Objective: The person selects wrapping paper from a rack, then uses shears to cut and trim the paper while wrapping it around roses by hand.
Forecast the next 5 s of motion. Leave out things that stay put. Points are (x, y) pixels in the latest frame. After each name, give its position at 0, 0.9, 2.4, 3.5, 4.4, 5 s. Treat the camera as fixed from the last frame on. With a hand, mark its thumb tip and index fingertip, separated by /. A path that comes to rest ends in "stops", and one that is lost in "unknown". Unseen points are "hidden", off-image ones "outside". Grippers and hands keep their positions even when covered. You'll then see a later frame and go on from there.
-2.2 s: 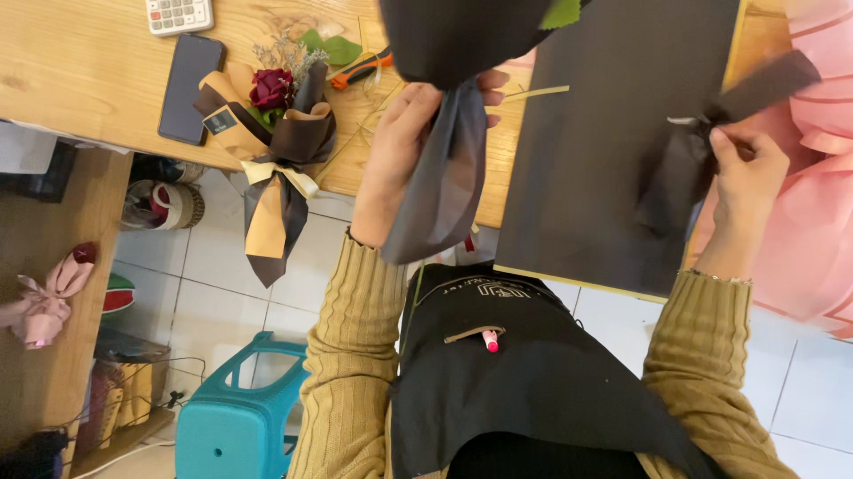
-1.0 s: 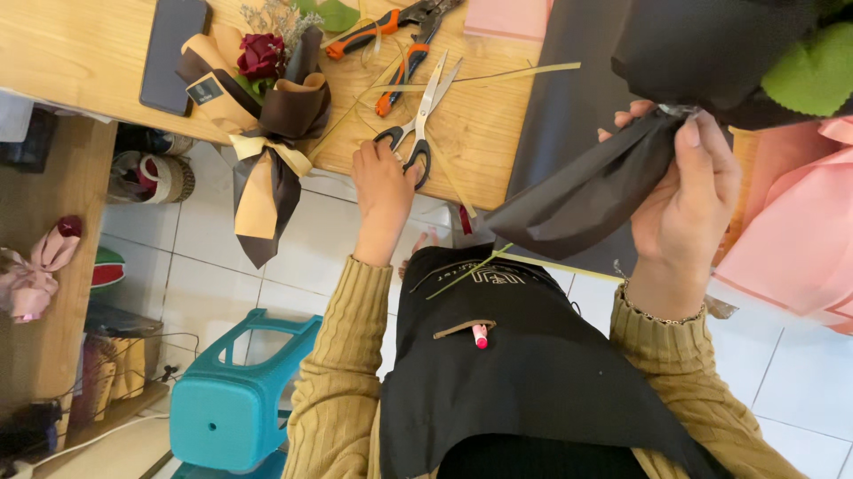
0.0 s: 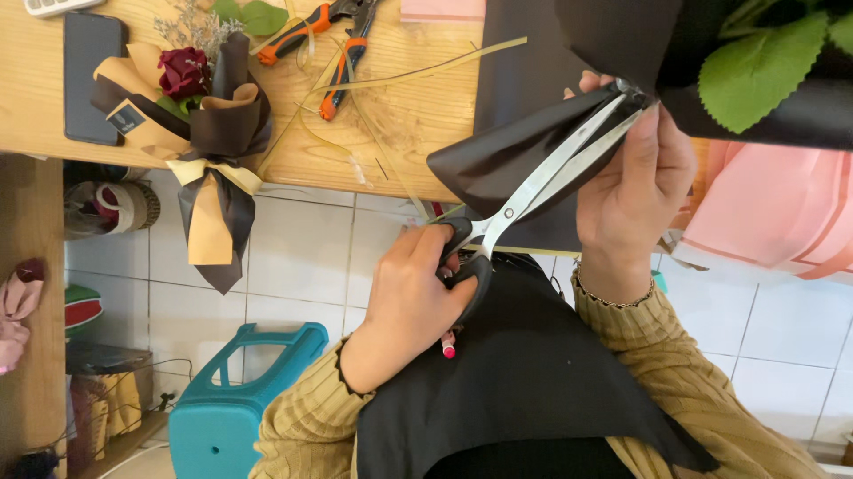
rose bouquet wrapped in black paper: (693, 56) (689, 68) (683, 39) (607, 70) (588, 46) (628, 57)
black-handled scissors: (507, 216) (519, 222) (378, 123) stops
wide dark wrapping paper sheet: (513, 153) (495, 183) (554, 181) (524, 130) (527, 91) (528, 65)
left hand: (457, 273)/(450, 254) (477, 281)/(460, 273) (381, 160)/(352, 151) (532, 145)/(529, 143) (523, 142)/(519, 138) (545, 131)/(550, 133)
right hand: (652, 114)/(623, 88) (624, 138)/(610, 109) (657, 107)/(619, 104) (578, 140)/(575, 103) (580, 137)/(588, 121) (569, 155)/(603, 128)

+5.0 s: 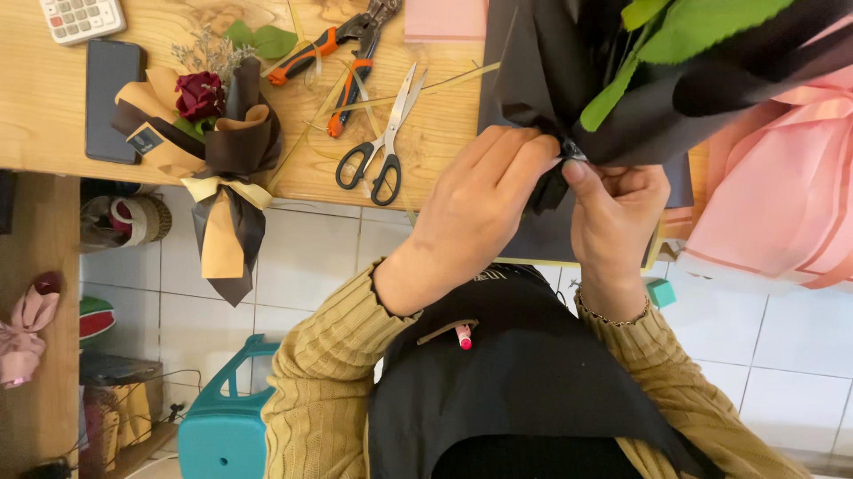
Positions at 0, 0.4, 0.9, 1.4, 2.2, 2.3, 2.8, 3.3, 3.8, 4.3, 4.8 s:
rose bouquet wrapped in black paper: (626, 73) (636, 74) (674, 59) (776, 60) outside outside outside (831, 292) (633, 333) (725, 356) (803, 412)
wide dark wrapping paper sheet: (530, 80) (531, 80) (544, 103) (552, 104) (326, 10) stops
left hand: (546, 148)/(550, 149) (547, 151)/(546, 152) (514, 139)/(512, 130) (474, 104)/(475, 101) (292, 63)/(285, 53) (371, 138)/(364, 129) (377, 169)/(359, 164) (381, 150)/(366, 131) (583, 413)/(576, 376) (574, 377)/(581, 375) (423, 239)/(428, 235)
right hand: (572, 166)/(605, 140) (574, 164)/(605, 134) (612, 138)/(619, 128) (666, 137)/(641, 113) (801, 166)/(777, 149) (796, 166)/(772, 155) (777, 201)/(774, 173) (736, 318)/(730, 288) (599, 373)/(614, 367) (659, 425)/(625, 398) (719, 463)/(714, 453)

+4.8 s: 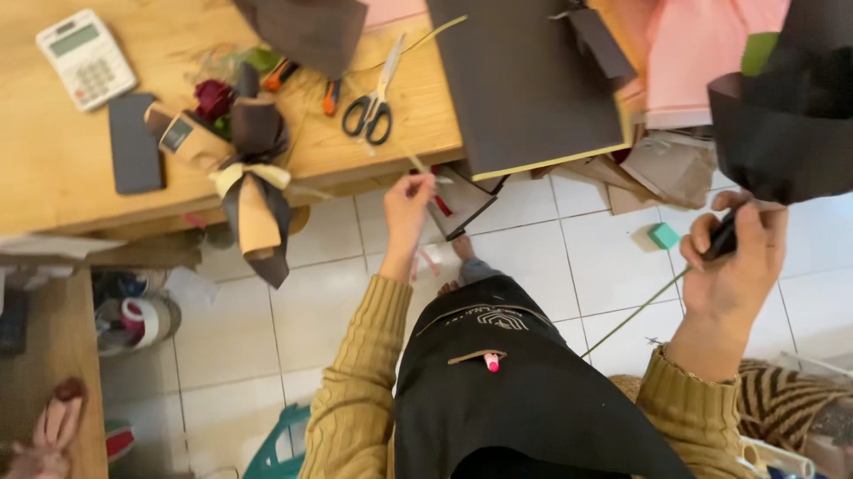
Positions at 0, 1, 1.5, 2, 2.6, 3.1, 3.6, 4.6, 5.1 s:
rose bouquet wrapped in black paper: (789, 120) hidden hidden (771, 194) (681, 107) (578, 94) (676, 177) (637, 139) (695, 105)
strip of clear tape: hidden hidden (333, 149) (407, 184) hidden hidden hidden hidden hidden
left hand: (431, 180)/(433, 177) (359, 154)/(366, 143) (325, 156)/(321, 160) (391, 195)/(388, 191) (399, 83)/(390, 70) (419, 166)/(400, 144) (324, 245)/(325, 232) (360, 151)/(363, 142) (331, 129)/(326, 122)

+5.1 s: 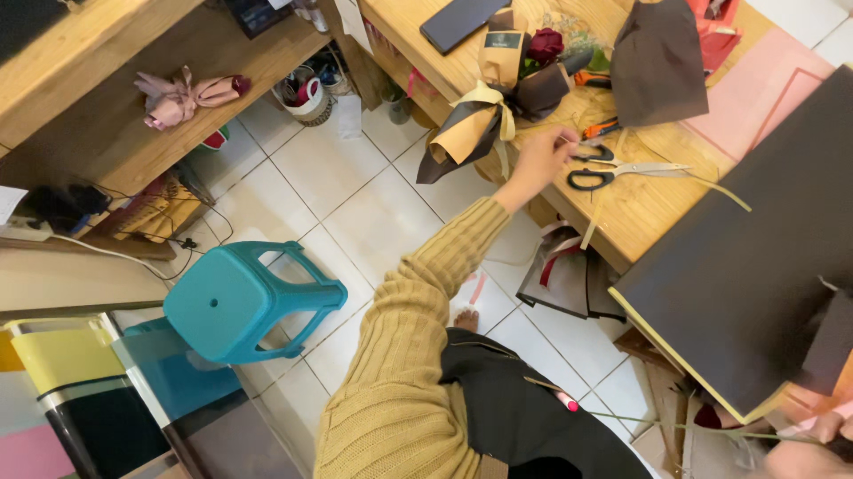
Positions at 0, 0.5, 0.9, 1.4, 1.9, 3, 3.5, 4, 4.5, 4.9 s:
black-handled scissors: (620, 168) (620, 168) (620, 168) (620, 168) (620, 168) (696, 186) (681, 187) (809, 251) (837, 389) (790, 442)
strip of clear tape: (581, 144) (632, 209) (716, 330) (706, 216) hidden hidden hidden hidden hidden hidden
left hand: (579, 150)/(582, 143) (611, 216)/(611, 202) (712, 320)/(713, 316) (698, 246)/(695, 235) (812, 385)/(783, 377) (596, 187)/(588, 167) (585, 195)/(579, 168) (641, 268)/(639, 249) (683, 389)/(660, 350) (725, 468)/(713, 458)

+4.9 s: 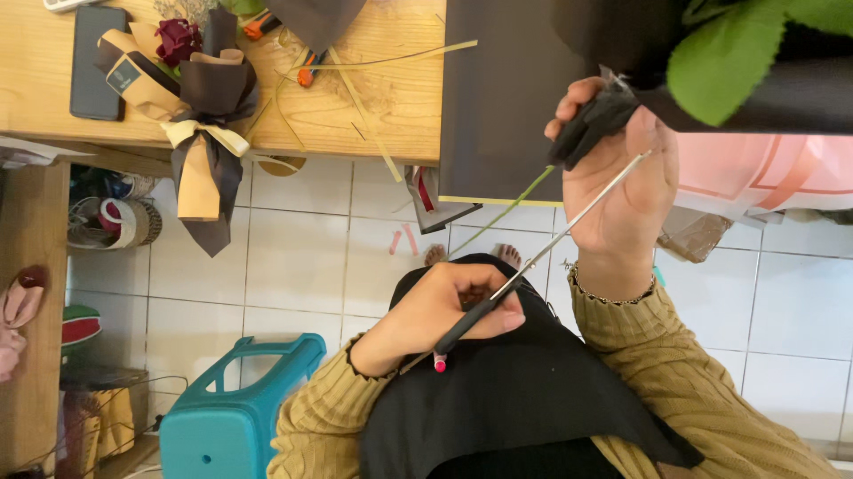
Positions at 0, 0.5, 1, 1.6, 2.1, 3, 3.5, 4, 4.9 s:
rose bouquet wrapped in black paper: (700, 60) (678, 59) (644, 62) (654, 68) (661, 71) (646, 83) (623, 90) (630, 89) (610, 82)
black-handled scissors: (507, 286) (498, 271) (485, 275) (486, 254) (487, 250) (488, 258) (484, 274) (481, 261) (469, 264)
left hand: (521, 316)/(512, 314) (506, 313)/(496, 310) (500, 309)/(479, 311) (461, 295)/(435, 296) (445, 297)/(431, 289) (468, 293)/(440, 304) (478, 319)/(446, 332) (440, 291)/(434, 301) (457, 309)/(417, 327)
right hand: (642, 111)/(611, 97) (613, 118)/(623, 83) (607, 123)/(595, 97) (615, 130)/(601, 110) (607, 151)/(606, 114) (592, 162)/(576, 135) (594, 168)/(569, 149) (601, 164)/(577, 146) (580, 148)/(562, 141)

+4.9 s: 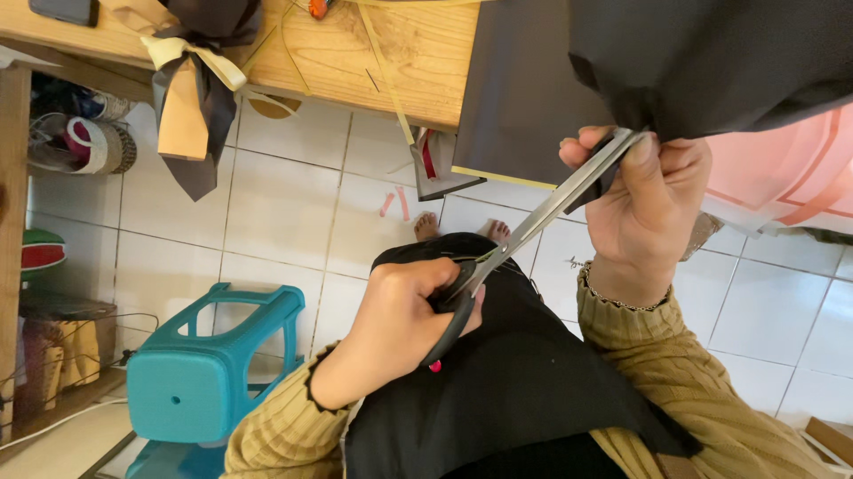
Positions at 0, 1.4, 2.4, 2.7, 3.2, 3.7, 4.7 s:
rose bouquet wrapped in black paper: (693, 67) (654, 16) (635, 24) (718, 69) (814, 47) (818, 55) (806, 61)
black-handled scissors: (500, 253) (422, 22) (422, 22) (422, 22) (422, 22) (422, 22) outside
small crumpled dark wrapping paper: hidden hidden hidden (616, 79) (391, 12) outside outside
left hand: (474, 296)/(429, 311) (559, 85)/(555, 75) (554, 108)/(556, 105) (483, 71)/(497, 71) (356, 35)/(356, 38) outside (429, 42)/(415, 47)
right hand: (640, 138)/(620, 127) (627, 117)/(647, 112) (602, 107)/(591, 96) (695, 119)/(624, 116) (777, 123)/(727, 120) (772, 123)/(738, 107) (744, 128)/(737, 104)

